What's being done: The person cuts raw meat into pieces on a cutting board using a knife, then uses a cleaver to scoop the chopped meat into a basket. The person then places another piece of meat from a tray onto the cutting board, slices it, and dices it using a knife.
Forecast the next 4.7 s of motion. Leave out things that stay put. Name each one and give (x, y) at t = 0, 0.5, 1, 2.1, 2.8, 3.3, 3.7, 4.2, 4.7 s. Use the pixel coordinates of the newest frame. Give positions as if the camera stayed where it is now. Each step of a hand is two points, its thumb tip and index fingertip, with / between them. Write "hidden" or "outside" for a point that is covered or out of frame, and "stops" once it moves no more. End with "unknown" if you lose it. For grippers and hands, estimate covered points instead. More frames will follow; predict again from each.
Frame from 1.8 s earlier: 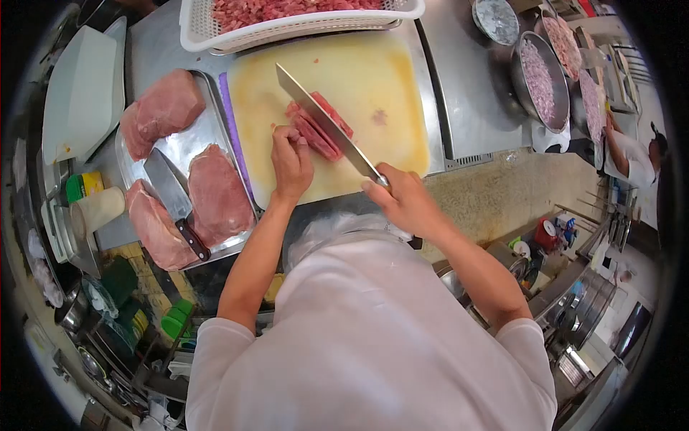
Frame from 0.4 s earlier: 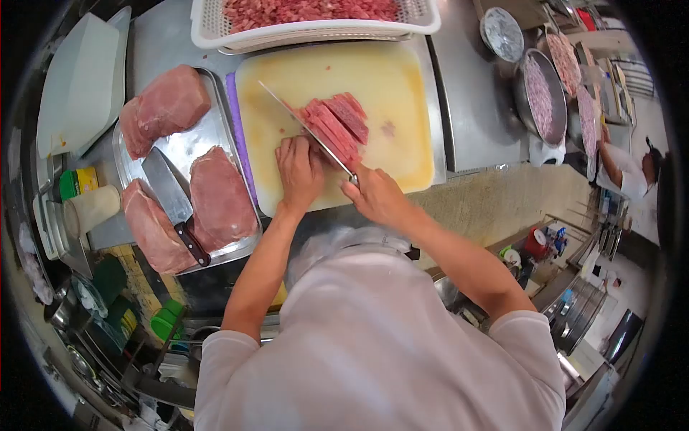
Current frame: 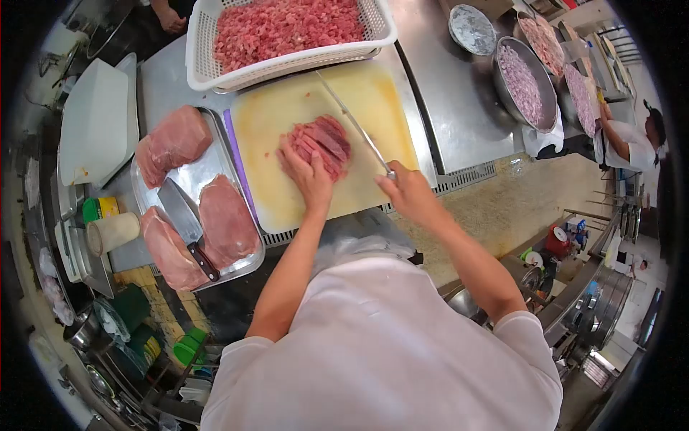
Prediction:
cleaver with wooden handle: (358, 130) (372, 144) (398, 139) (399, 144) (395, 138) (392, 136) (379, 138) stops
pile of cut raw meat: (319, 149) (320, 143) (340, 138) (331, 145) (323, 143) (326, 143) (331, 139) (329, 142) (324, 144)
left hand: (318, 149)/(283, 138) (339, 137)/(293, 127) (346, 158)/(345, 114) (330, 100)/(324, 94) (300, 120)/(302, 118) (330, 114)/(327, 111) (342, 164)/(319, 116) (336, 136)/(325, 115) (311, 124)/(311, 118)
right hand: (376, 184)/(386, 176) (387, 193)/(391, 202) (406, 188)/(405, 195) (408, 194)/(408, 187) (408, 189)/(406, 181) (401, 189)/(401, 178) (399, 184)/(400, 171) (400, 185)/(402, 182) (402, 183)/(403, 178)

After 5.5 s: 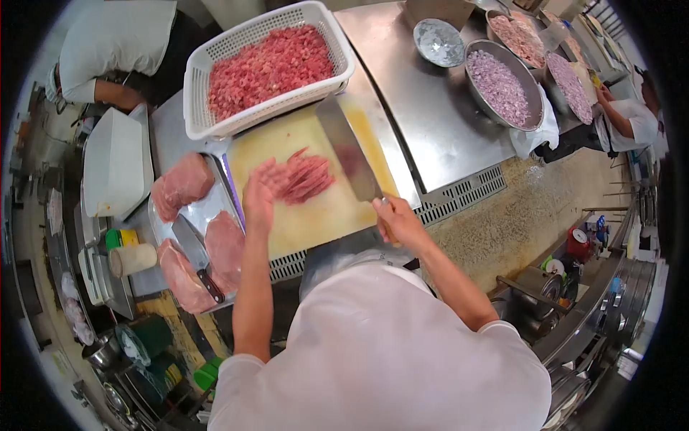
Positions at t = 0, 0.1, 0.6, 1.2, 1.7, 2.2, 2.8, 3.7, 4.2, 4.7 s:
cleaver with wooden handle: (353, 156) (349, 160) (342, 175) (313, 157) (307, 154) (312, 157) (314, 174) (303, 162) (305, 167) (307, 170)
left hand: (254, 170)/(274, 160) (294, 170)/(276, 152) (303, 163)/(296, 154) (301, 165)/(298, 157) (302, 166)/(298, 155) (302, 166)/(298, 156) (303, 166)/(300, 156) (292, 166)/(289, 158) (287, 172)/(286, 162) (313, 203)/(285, 165)
right hand: (374, 198)/(369, 205) (367, 204)/(370, 204) (372, 208)/(380, 207) (340, 191)/(352, 197) (324, 185)/(336, 193) (328, 192)/(342, 203) (321, 207)/(334, 225) (321, 191)/(340, 206) (327, 197)/(347, 210) (329, 200)/(344, 200)

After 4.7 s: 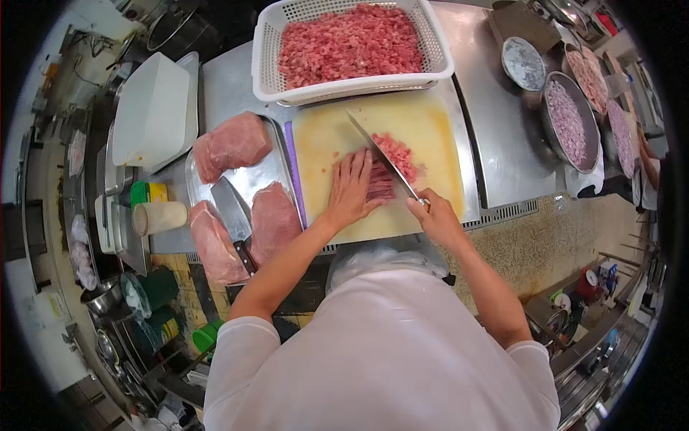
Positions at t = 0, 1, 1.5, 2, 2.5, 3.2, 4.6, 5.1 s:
cleaver with wooden handle: (386, 162) (389, 155) (387, 162) (384, 160) (379, 153) (392, 163) (359, 151) (358, 152)
left hand: (383, 196)/(365, 151) (371, 158)/(370, 150) (370, 160)/(369, 151) (370, 160)/(370, 150) (370, 161)/(371, 151) (370, 157)/(365, 150) (358, 165)/(357, 157) (359, 163)/(356, 156)
right hand: (407, 199)/(416, 200) (409, 196)/(414, 204) (404, 207)/(406, 208) (392, 205)/(395, 224) (384, 195)/(389, 214) (401, 205)/(405, 224) (375, 190)/(383, 195) (377, 187)/(382, 199)

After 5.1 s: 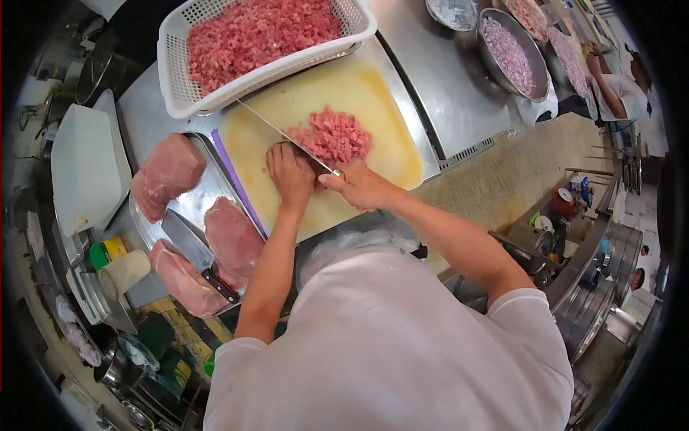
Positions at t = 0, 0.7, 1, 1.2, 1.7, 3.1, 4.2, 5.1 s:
cleaver with wooden handle: (293, 141) (337, 151) (304, 140) (321, 149) (312, 150) (299, 141) (324, 174) (300, 149)
left hand: (298, 152)/(293, 145) (322, 163)/(299, 143) (298, 152)/(294, 144) (300, 154)/(296, 145) (298, 152)/(292, 142) (294, 155)/(292, 147) (292, 156)/(287, 145) (284, 152)/(283, 146)
right hand: (323, 173)/(333, 182) (376, 195)/(378, 193) (339, 181)/(345, 179) (353, 194)/(360, 197) (339, 186)/(346, 187) (324, 182)/(335, 188) (355, 226)/(365, 233) (326, 185)/(338, 194)

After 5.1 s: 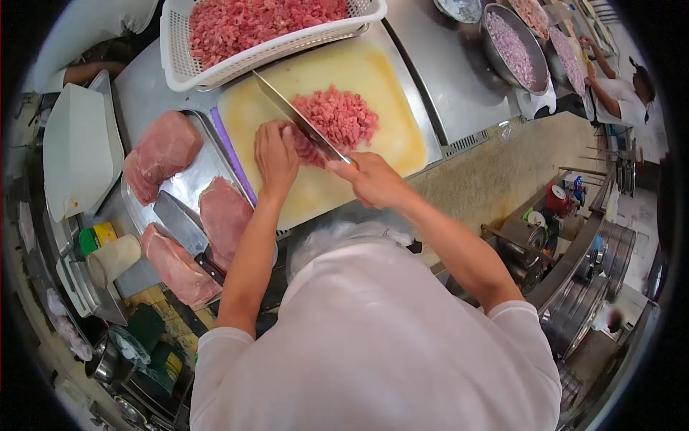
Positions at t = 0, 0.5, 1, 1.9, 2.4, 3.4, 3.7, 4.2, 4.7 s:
cleaver with wooden handle: (306, 124) (296, 123) (321, 156) (294, 132) (284, 134) (264, 138) (268, 145) (317, 129) (306, 128)
left hand: (288, 129)/(286, 122) (302, 145)/(285, 127) (291, 142)/(283, 130) (281, 141)/(280, 132) (275, 147)/(276, 143) (274, 158)/(276, 151) (270, 162)/(270, 154) (277, 130)/(276, 120) (281, 129)/(283, 120)
right hand: (333, 161)/(343, 173) (327, 156)/(336, 162) (351, 207)/(355, 201) (322, 174)/(334, 188) (311, 175)/(328, 188) (292, 175)/(303, 173) (291, 180)/(304, 179) (354, 172)/(364, 182) (335, 164)/(350, 174)

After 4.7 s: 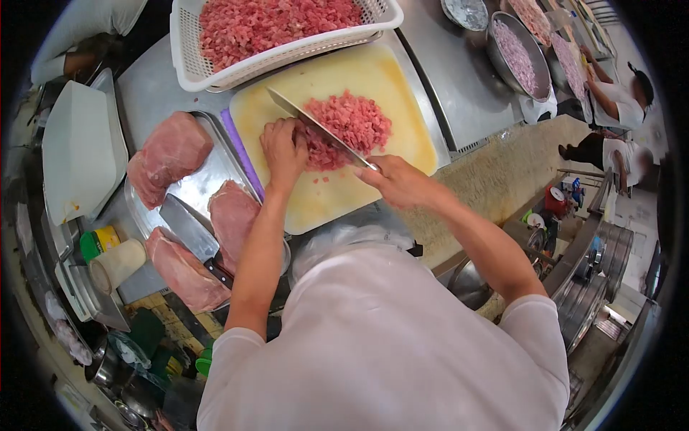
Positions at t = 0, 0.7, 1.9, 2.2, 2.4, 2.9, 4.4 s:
cleaver with wooden handle: (325, 133) (333, 157) (374, 131) (353, 132) (366, 144) (383, 144) (406, 149)
pile of cut raw meat: (342, 130) (364, 148) (364, 148) (364, 148) (364, 148) (363, 143) (427, 133)
left hand: (297, 133)/(299, 124) (346, 147)/(339, 134) (321, 124)/(297, 96) (384, 147)/(360, 101) (319, 129)/(290, 104) (360, 153)/(323, 121) (395, 128)/(380, 102)
right hand: (355, 169)/(368, 180) (382, 198)/(386, 187) (406, 190)/(397, 183) (392, 191)/(380, 191) (394, 209)/(388, 196) (389, 206)/(394, 188) (421, 194)/(414, 199)

